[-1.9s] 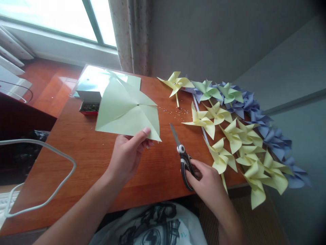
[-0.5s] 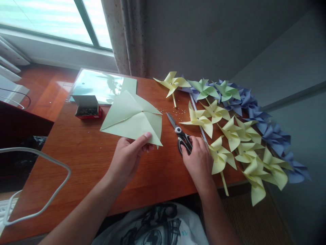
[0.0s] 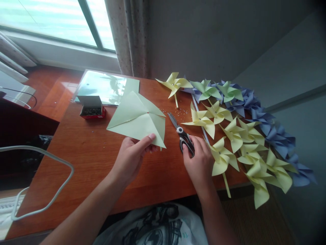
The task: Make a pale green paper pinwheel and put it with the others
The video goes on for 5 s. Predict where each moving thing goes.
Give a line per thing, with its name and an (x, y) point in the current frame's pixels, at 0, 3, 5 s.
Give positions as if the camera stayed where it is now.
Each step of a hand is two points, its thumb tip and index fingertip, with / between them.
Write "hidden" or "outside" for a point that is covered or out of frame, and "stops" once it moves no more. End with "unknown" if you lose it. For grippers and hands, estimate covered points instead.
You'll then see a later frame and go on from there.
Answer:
pale green paper square with diagonal cuts: (141, 118) (168, 134) (162, 144)
black and white scissors: (181, 133) hidden (175, 119)
left hand: (156, 135)/(154, 140) (97, 116)/(95, 113) unknown
right hand: (186, 145)/(187, 136) (181, 136)/(177, 135) (175, 141)/(176, 139)

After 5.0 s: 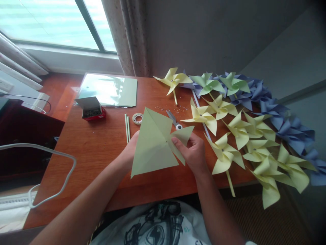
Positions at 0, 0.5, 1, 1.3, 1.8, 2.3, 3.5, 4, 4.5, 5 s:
pale green paper square with diagonal cuts: (159, 143) (159, 141) (162, 141) (162, 142) (163, 143) (156, 156) (155, 158) (156, 155) stops
right hand: (172, 139)/(173, 137) (173, 139)/(174, 136) (172, 139)/(173, 135) (174, 138)/(174, 137) (179, 135)/(176, 134) (167, 128)/(166, 123) (166, 131)/(162, 132) (167, 130)/(164, 132) stops

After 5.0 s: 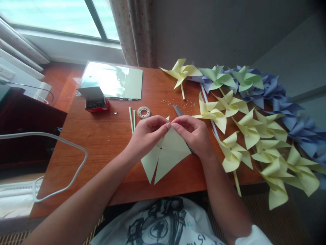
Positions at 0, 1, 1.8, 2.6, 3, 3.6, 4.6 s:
left hand: (175, 128)/(172, 129) (171, 128)/(170, 130) (170, 128)/(170, 129) (172, 127)/(170, 129) (172, 127)/(170, 128) (170, 127)/(169, 130) (167, 127)/(168, 128)

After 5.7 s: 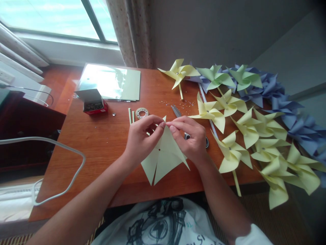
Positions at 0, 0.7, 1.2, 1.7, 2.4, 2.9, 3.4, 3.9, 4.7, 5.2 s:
black and white scissors: (184, 127) (185, 127) (189, 124) (185, 138) (188, 139) (189, 139) (195, 121) (190, 128) (185, 131) (185, 130)
left hand: (166, 125)/(165, 128) (165, 126)/(165, 129) (167, 126)/(166, 129) (170, 131)/(172, 133) (170, 134)/(175, 139) (171, 134)/(173, 139) (171, 129)/(171, 132) (173, 132)/(168, 132) (171, 134)/(168, 137) (172, 133)/(169, 133)
right hand: (173, 128)/(165, 127) (192, 141)/(194, 132) (193, 145)/(196, 128) (186, 157)/(190, 131) (192, 156)/(195, 132) (197, 151)/(196, 132) (196, 132)/(186, 129) (185, 141)/(190, 132) (190, 142)/(194, 129) (176, 137)/(174, 132)

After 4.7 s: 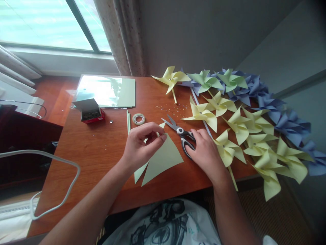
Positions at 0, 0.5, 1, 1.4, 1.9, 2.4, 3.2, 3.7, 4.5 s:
pale green paper square with diagonal cuts: (159, 157) (160, 158) (158, 161) (159, 161) (156, 164) (160, 148) (167, 142) (163, 147) (160, 160)
left hand: (167, 136)/(165, 139) (168, 135)/(165, 136) (168, 135)/(167, 136) (165, 130)/(165, 131) (168, 136)/(167, 139) (159, 126)/(159, 127) (160, 125)/(158, 125) (160, 126)/(155, 127) (166, 134)/(164, 136)
right hand: (187, 143)/(189, 131) (172, 139)/(170, 134) (167, 140)/(166, 139) (169, 140)/(167, 140) (170, 140)/(169, 139) (183, 132)/(183, 133) (193, 133)/(193, 136) (194, 124)/(193, 125) (168, 129)/(167, 129)

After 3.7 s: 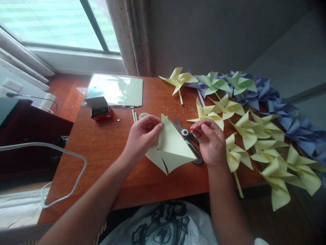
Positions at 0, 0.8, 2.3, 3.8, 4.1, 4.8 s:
pale green paper square with diagonal cuts: (168, 147) (165, 159) (164, 159) (160, 159) (162, 159) (163, 157)
left hand: (166, 125)/(162, 126) (171, 134)/(170, 136) (174, 131)/(171, 134) (168, 133)/(171, 134) stops
right hand: (201, 125)/(199, 127) (174, 129)/(173, 129) (175, 130)/(173, 130) (174, 131)/(173, 133) stops

